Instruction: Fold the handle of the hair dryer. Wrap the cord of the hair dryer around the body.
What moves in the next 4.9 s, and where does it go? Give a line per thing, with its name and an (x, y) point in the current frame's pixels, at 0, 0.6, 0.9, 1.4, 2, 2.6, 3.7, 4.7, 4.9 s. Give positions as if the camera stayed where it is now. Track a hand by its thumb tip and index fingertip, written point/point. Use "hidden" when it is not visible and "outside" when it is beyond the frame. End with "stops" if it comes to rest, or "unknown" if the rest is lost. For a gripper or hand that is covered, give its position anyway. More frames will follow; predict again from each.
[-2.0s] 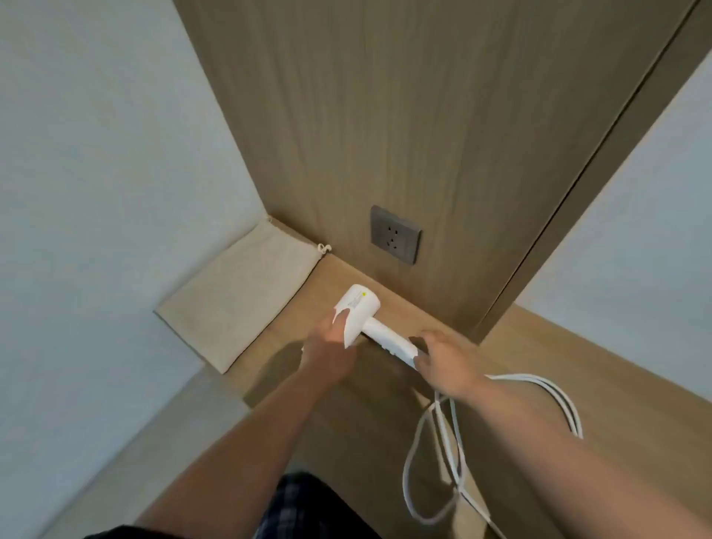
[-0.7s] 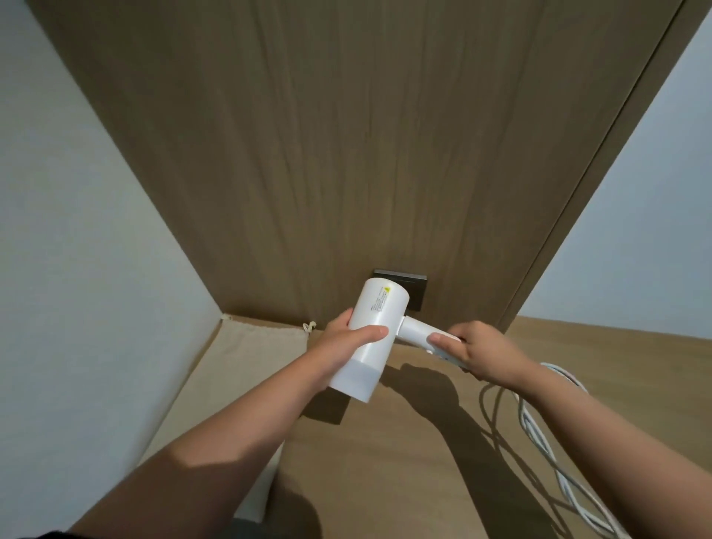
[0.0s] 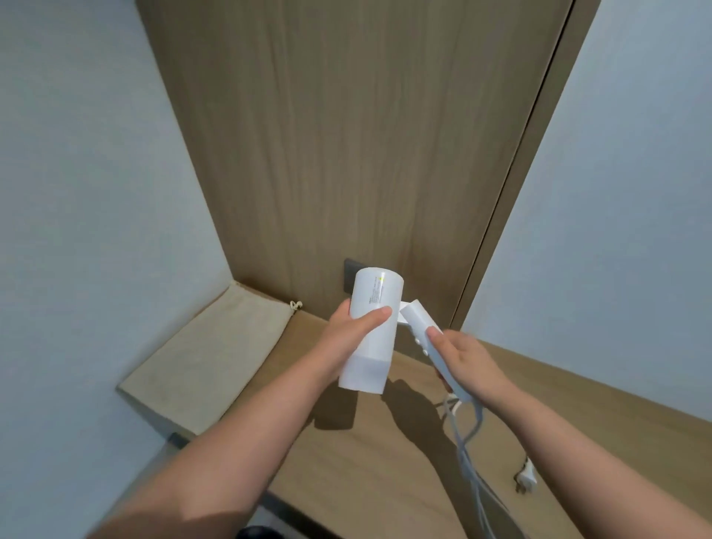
white folding hair dryer with cord: (382, 331) hidden (333, 409) (334, 437) (335, 394) (341, 372) (372, 414) stops
left hand: (392, 309)/(376, 301) (400, 270)/(385, 265) (382, 263)/(367, 270) (373, 343)/(359, 256) (330, 412)/(353, 347) (348, 411)/(378, 358) (418, 355)/(423, 350) (427, 336)/(430, 357) (438, 341)/(444, 361)
right hand: (425, 326)/(431, 359) (450, 289)/(455, 333) (423, 287)/(411, 303) (413, 313)/(420, 329) (405, 363)/(407, 359) (509, 428)/(518, 420) (524, 425)/(503, 410) (487, 367)/(485, 323) (471, 348)/(474, 364)

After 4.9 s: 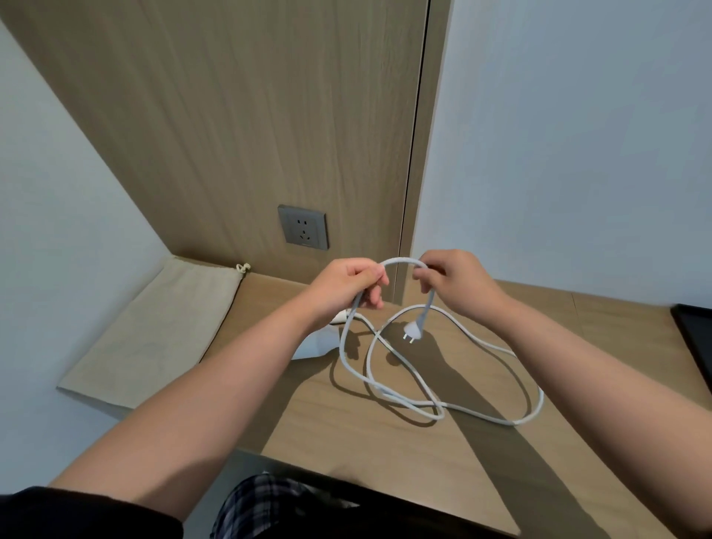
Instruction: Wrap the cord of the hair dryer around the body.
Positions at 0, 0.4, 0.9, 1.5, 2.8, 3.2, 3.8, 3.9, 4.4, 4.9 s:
left hand: (380, 269)/(387, 287) (389, 354)/(383, 359) (393, 346)/(397, 325) (386, 327)/(385, 310) (394, 359)/(400, 352) (369, 323)/(375, 335) (369, 312)/(380, 322) (359, 312)/(358, 292) (403, 351)/(414, 353) (404, 349)/(413, 342)
right hand: (415, 269)/(419, 285) (502, 265)/(492, 279) (487, 299)/(477, 311) (470, 332)/(465, 334) (409, 319)/(419, 325) (436, 306)/(433, 324) (425, 292)/(414, 303) (433, 294)/(422, 291) (530, 367)/(509, 333) (506, 340)/(488, 345)

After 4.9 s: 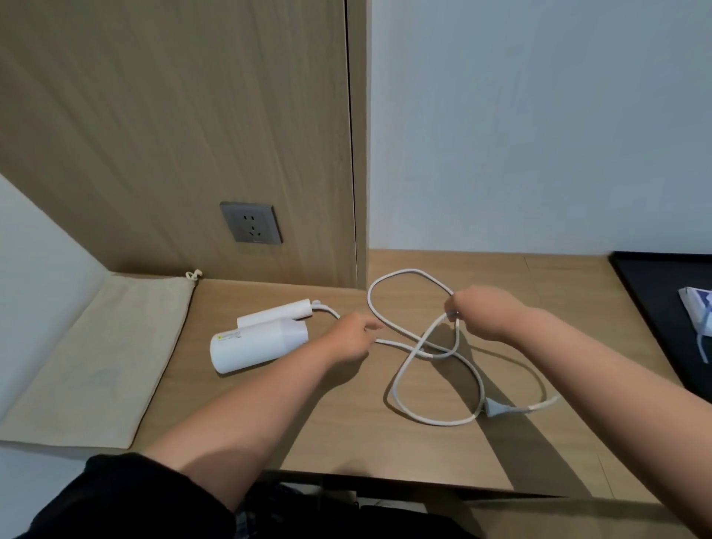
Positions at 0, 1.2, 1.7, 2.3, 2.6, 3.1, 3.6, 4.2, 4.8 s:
white folding hair dryer with cord: (261, 339) (261, 339) (261, 339) (251, 340) (258, 329) (265, 265) (262, 228) (263, 262) (290, 306)
left hand: (373, 333)/(381, 324) (336, 296)/(344, 303) (343, 317)/(349, 323) (235, 329)/(223, 337) (251, 327)/(248, 330) (279, 321)/(283, 290) (264, 274)/(276, 259) (278, 285)/(268, 275) (294, 330)/(282, 286)
right hand: (468, 309)/(453, 315) (482, 282)/(498, 283) (410, 311)/(399, 310) (318, 322)/(325, 306) (317, 302)/(325, 306) (331, 229)/(332, 220) (385, 200)/(369, 215) (344, 312)/(339, 309) (328, 327)/(343, 335)

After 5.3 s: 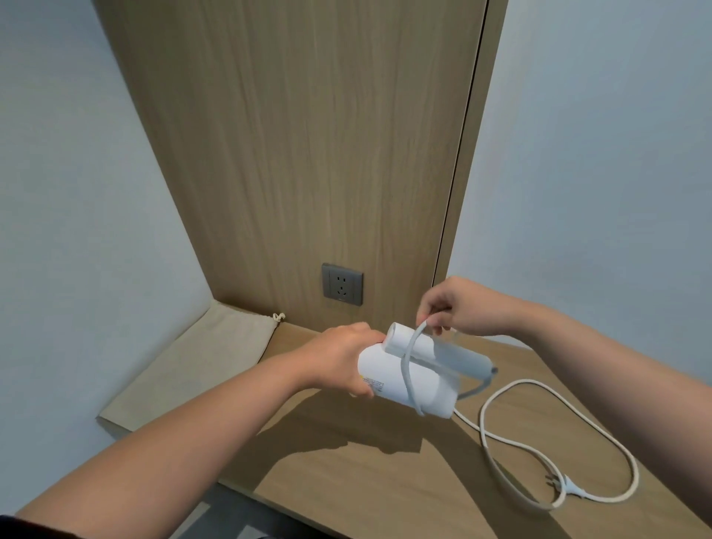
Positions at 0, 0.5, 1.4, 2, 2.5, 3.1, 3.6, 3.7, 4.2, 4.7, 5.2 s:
white folding hair dryer with cord: (417, 372) (403, 357) (396, 353) (376, 334) (384, 335) (396, 334) (397, 339) (395, 338) (377, 337) (375, 343) (374, 356)
left hand: (372, 395)/(389, 348) (367, 385)/(375, 347) (388, 329)/(377, 329) (356, 313)/(363, 326) (361, 308)/(375, 324) (375, 312)/(383, 325) (378, 319)/(384, 335) (374, 318)/(381, 335) (355, 316)/(364, 337) (353, 320)/(357, 341) (369, 329)/(358, 337)
right hand: (429, 319)/(422, 329) (409, 327)/(427, 335) (403, 304)/(411, 331) (435, 295)/(409, 313) (440, 313)/(418, 320) (434, 325)/(422, 321) (430, 340)/(418, 321) (429, 344)/(417, 334) (413, 355)/(404, 371) (413, 376)/(411, 394) (416, 379)/(433, 384)

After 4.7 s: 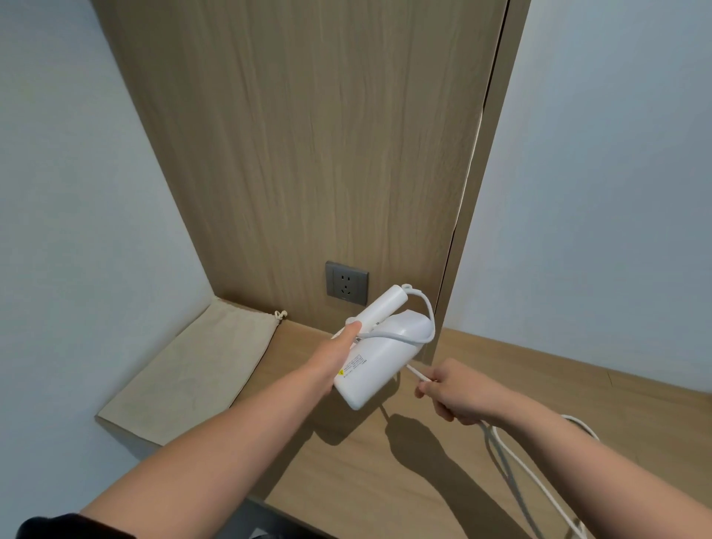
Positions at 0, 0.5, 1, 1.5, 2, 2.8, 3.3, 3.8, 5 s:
white folding hair dryer with cord: (382, 349) (381, 363) (399, 393) (407, 404) (397, 404) (409, 374) (414, 385) (412, 342) (390, 362)
left hand: (358, 322)/(362, 343) (375, 332)/(362, 339) (401, 353)/(381, 365) (404, 368)/(394, 373) (398, 364)/(386, 365) (368, 403)/(403, 334) (373, 404)/(411, 339) (395, 384)/(389, 308) (385, 388)/(370, 322)
right hand: (421, 383)/(419, 401) (425, 388)/(443, 393) (415, 338)/(426, 339) (406, 343)/(412, 349) (411, 375)/(406, 361) (416, 351)/(418, 341) (416, 329)/(426, 351) (442, 350)/(441, 354) (431, 408)/(447, 408)

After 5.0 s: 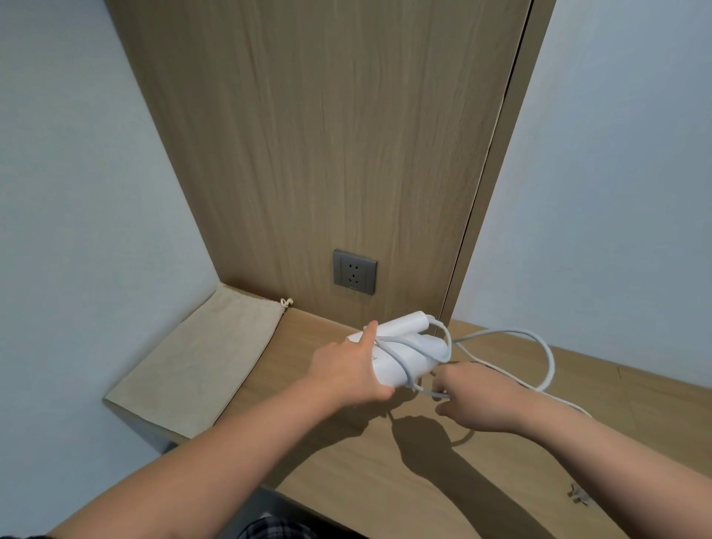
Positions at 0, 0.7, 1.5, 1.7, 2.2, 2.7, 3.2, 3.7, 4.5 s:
white folding hair dryer with cord: (398, 353) (408, 371) (421, 381) (419, 376) (419, 388) (417, 386) (386, 365) (399, 354) (375, 324)
left hand: (392, 379)/(378, 312) (379, 378)/(412, 322) (379, 405)/(414, 338) (375, 396)/(410, 335) (376, 406)/(406, 346) (375, 408)/(405, 352) (383, 390)/(388, 326) (391, 376)/(398, 318) (367, 339)/(366, 307)
right hand: (440, 401)/(456, 401) (439, 339)/(458, 340) (422, 304)/(421, 315) (433, 314)/(435, 328) (422, 333)/(411, 337) (413, 330)/(408, 335) (389, 364)/(398, 358) (404, 354)/(409, 361) (456, 350)/(449, 332)

